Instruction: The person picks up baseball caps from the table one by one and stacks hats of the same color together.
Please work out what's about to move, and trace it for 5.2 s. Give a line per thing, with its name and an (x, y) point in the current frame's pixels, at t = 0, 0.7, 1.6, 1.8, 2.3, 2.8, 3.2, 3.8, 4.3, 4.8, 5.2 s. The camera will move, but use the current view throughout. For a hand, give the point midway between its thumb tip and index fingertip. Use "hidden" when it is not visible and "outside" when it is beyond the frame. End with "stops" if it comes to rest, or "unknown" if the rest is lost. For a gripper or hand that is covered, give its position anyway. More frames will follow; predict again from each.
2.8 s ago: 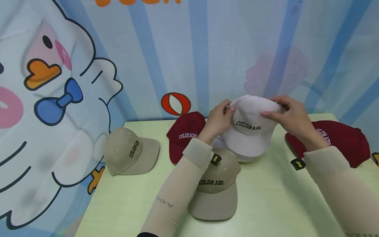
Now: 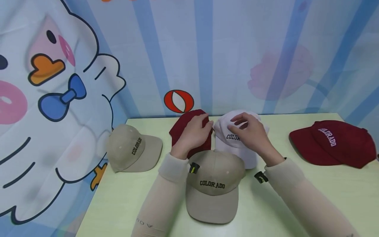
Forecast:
beige Colorado cap: (133, 149) (133, 149) (136, 149) (136, 148) (135, 150) (136, 148) (137, 142) (156, 145) (184, 159) (204, 176) (213, 182)
left hand: (208, 119) (175, 131) (122, 132) (118, 136) (116, 139) (124, 131) (124, 123) (147, 123) (177, 137) (198, 143) (205, 148)
right hand: (227, 124) (189, 142) (164, 160) (163, 160) (159, 162) (160, 162) (163, 159) (184, 134) (201, 122) (220, 142) (228, 153)

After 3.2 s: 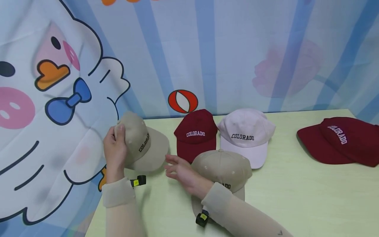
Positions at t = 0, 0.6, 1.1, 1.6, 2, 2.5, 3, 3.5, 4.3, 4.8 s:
beige Colorado cap: (142, 143) (160, 146) (187, 160) (209, 177) (218, 183) (218, 189) (217, 191) (217, 192) (216, 183) (216, 183)
left hand: (128, 124) (150, 124) (180, 138) (202, 144) (210, 148) (211, 155) (208, 155) (212, 152) (273, 164) (282, 154)
right hand: (168, 160) (188, 134) (205, 123) (225, 142) (233, 153) (233, 162) (235, 161) (236, 161) (267, 157) (291, 156)

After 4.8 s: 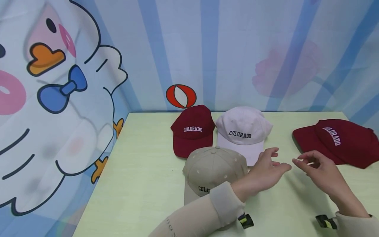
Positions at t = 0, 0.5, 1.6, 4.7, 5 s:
dark red Colorado cap: (335, 142) (335, 142) (336, 142) (302, 131) (282, 135)
left hand: (278, 153) (276, 145) (294, 148) (260, 124) (255, 113)
right hand: (286, 155) (312, 150) (364, 136) unknown

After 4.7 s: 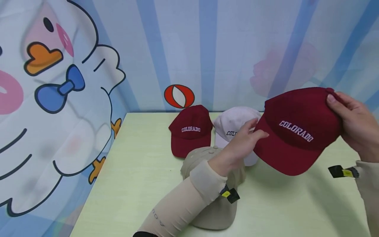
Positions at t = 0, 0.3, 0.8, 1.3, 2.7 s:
dark red Colorado cap: (298, 130) (278, 135) (249, 131) (224, 119) (190, 127)
left hand: (258, 124) (252, 113) (236, 110) (214, 101) (181, 112)

